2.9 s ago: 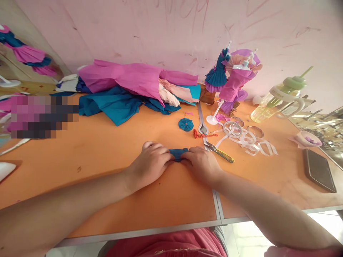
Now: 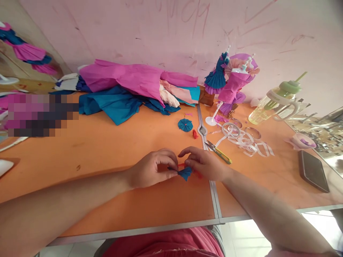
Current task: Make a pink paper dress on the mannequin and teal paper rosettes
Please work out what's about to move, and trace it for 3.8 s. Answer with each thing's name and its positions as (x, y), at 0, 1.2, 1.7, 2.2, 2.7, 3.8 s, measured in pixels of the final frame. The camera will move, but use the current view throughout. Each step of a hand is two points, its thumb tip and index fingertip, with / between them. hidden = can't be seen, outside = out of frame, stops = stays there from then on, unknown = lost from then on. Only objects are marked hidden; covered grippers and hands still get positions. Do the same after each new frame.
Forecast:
teal pleated paper rosette: (185, 173) (178, 149) (181, 149) (178, 157) (175, 161) (177, 161)
thin red string: (199, 173) (183, 175) (180, 169) (182, 173) hidden (183, 171)
left hand: (176, 172)/(177, 174) (177, 152)/(175, 153) (177, 154)/(176, 155) (176, 155)/(179, 157) (176, 163)/(175, 160) (178, 162)/(178, 167)
right hand: (186, 161)/(181, 159) (177, 165)/(184, 157) (180, 153)/(181, 153) (179, 158)/(181, 158) (177, 165)/(178, 163) (178, 164)/(177, 159)

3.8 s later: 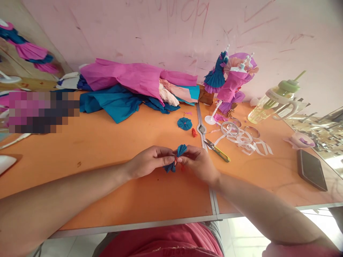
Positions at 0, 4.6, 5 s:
teal pleated paper rosette: (175, 158) (177, 175) (175, 155)
thin red string: (181, 167) (166, 190) (170, 171)
left hand: (176, 158)/(176, 163) (170, 172)/(167, 174) (173, 156)/(168, 157)
right hand: (175, 160)/(175, 156) (179, 174)/(175, 171) (172, 176)/(177, 155)

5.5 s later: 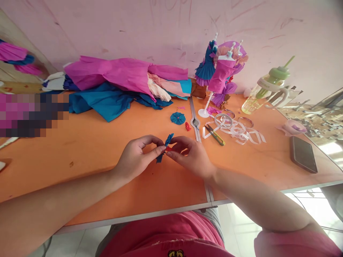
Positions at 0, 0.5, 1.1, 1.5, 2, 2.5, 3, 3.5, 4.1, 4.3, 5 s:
teal pleated paper rosette: (165, 147) (169, 145) (171, 143) (170, 142) (170, 146) (170, 146) (168, 150) (168, 153) (164, 146) (163, 144) (167, 156)
thin red string: (173, 152) (176, 160) (176, 159) (179, 159) (177, 161) (177, 161) (178, 161) (183, 150) (186, 141) (189, 136) (189, 136)
left hand: (165, 147)/(163, 145) (167, 146)/(165, 145) (168, 146)/(167, 143) (168, 145)/(168, 145) (168, 148)/(170, 147) (167, 145)/(165, 142) (168, 151)/(169, 152) (169, 154)/(169, 153) (164, 148)/(165, 147) (164, 147)/(165, 146) (163, 158)/(157, 158)
right hand: (167, 153)/(168, 144) (171, 146)/(170, 148) (170, 149)/(170, 148) (171, 145)/(176, 142) (171, 148)/(171, 147) (171, 148)/(173, 147) (168, 152)/(171, 148) (170, 152)/(170, 152) (188, 140)/(180, 137) (198, 136)/(187, 129) (177, 161)/(176, 162)

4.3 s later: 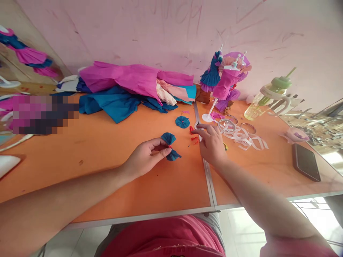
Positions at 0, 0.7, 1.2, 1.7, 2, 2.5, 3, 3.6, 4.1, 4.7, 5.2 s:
teal pleated paper rosette: (170, 146) (172, 159) (173, 160) (171, 160) (171, 162) (172, 162) (171, 164) (169, 159) (171, 156) (176, 166) (174, 163)
left hand: (171, 149)/(171, 148) (169, 160)/(162, 160) (166, 160)/(167, 160) (169, 160)/(170, 160) (168, 160)/(167, 160) (171, 161)/(168, 161) (171, 175)/(169, 162) (170, 155)/(167, 154) (171, 154)/(171, 154) (168, 161)/(179, 162) (167, 160)/(171, 155)
right hand: (203, 140)/(192, 133) (182, 164)/(181, 164) (181, 162)/(178, 162) (176, 161)/(176, 160) (178, 163)/(180, 161) (175, 165)/(176, 163) (179, 164)/(177, 162) (177, 162)/(175, 165) (181, 159)/(176, 157) (185, 153)/(181, 153) (182, 159)/(181, 156)

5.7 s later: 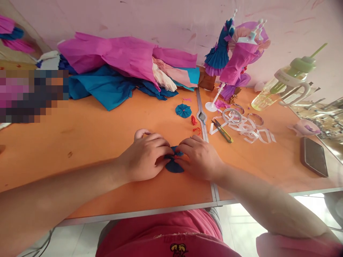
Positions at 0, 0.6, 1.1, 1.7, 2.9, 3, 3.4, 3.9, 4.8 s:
teal pleated paper rosette: (174, 160) (173, 160) (173, 158) (173, 160) (173, 158) (172, 159) (175, 153) (173, 152) (169, 141)
left hand: (167, 156)/(171, 156) (168, 156)/(170, 156) (168, 156)/(172, 160) (171, 159)/(171, 160) (171, 156)/(173, 158) (170, 159)/(172, 159) (169, 156)/(173, 146) (168, 163)/(172, 156) (172, 142)/(171, 141)
right hand: (177, 159)/(178, 154) (176, 162)/(178, 156) (179, 158)/(179, 157) (178, 159)/(177, 159) (177, 158)/(176, 158) (178, 158)/(176, 158) (180, 155)/(180, 155) (176, 153)/(180, 154) (178, 146)/(179, 150)

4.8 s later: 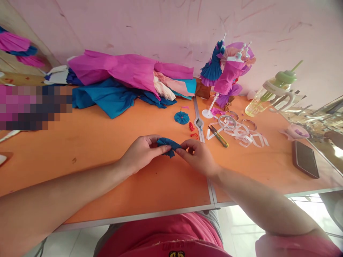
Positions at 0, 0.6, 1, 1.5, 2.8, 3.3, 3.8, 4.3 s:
teal pleated paper rosette: (169, 146) (169, 146) (171, 150) (173, 159) (174, 160) stops
left hand: (172, 147)/(170, 146) (171, 145)/(171, 144) (174, 151)/(172, 152) (174, 163)/(171, 161) (175, 157)/(174, 157) (172, 159)/(170, 151) (170, 160)/(170, 159) (172, 160)/(171, 161)
right hand: (177, 151)/(178, 154) (177, 151)/(176, 152) (177, 155)/(178, 139) (181, 157)/(177, 156) (181, 153)/(178, 141) (182, 153)/(180, 142) (180, 159)/(178, 159) (179, 161)/(177, 161)

